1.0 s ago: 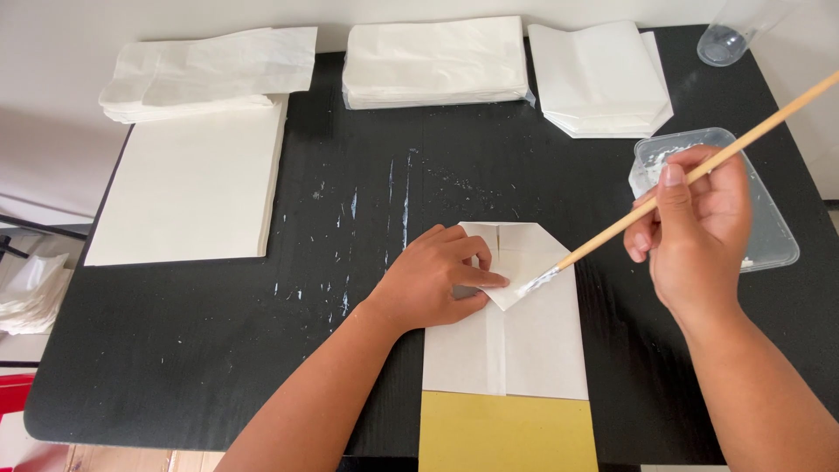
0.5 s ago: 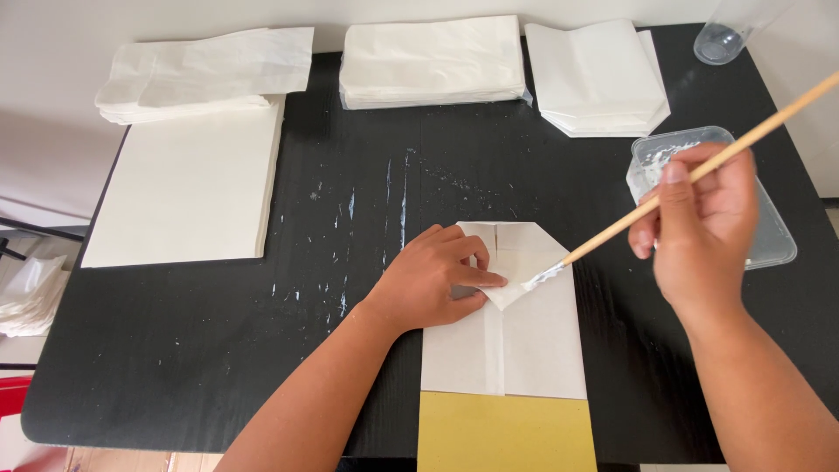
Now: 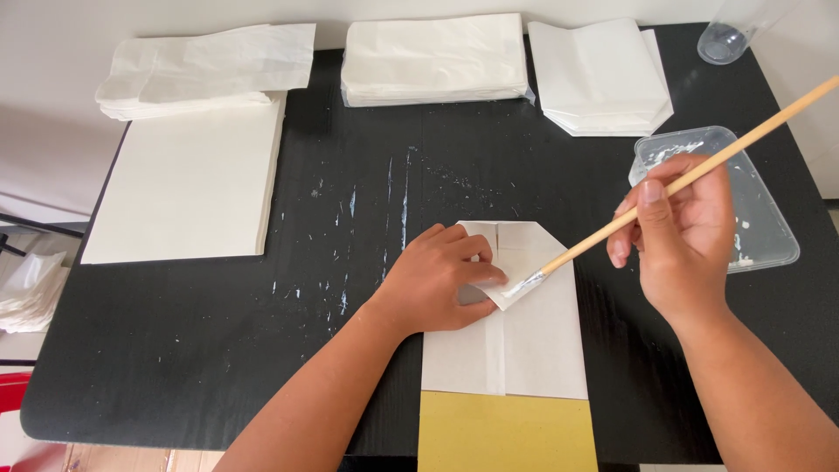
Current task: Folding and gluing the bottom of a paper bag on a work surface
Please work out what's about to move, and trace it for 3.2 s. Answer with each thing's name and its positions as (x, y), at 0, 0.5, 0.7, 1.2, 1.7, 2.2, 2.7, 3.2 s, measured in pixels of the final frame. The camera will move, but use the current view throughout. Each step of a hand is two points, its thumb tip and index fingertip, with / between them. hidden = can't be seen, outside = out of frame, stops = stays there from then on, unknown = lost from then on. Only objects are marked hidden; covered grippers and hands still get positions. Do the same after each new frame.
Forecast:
long wooden glue brush: (673, 187) (673, 289) (672, 358) (681, 386) (698, 359) (696, 361) (697, 366) (688, 370)
right hand: (649, 183)/(656, 181) (683, 273)/(710, 277) (670, 349)/(702, 349) (673, 374)/(704, 381) (705, 344)/(729, 356) (712, 350)/(737, 356) (690, 348)/(714, 357) (703, 356)/(728, 368)

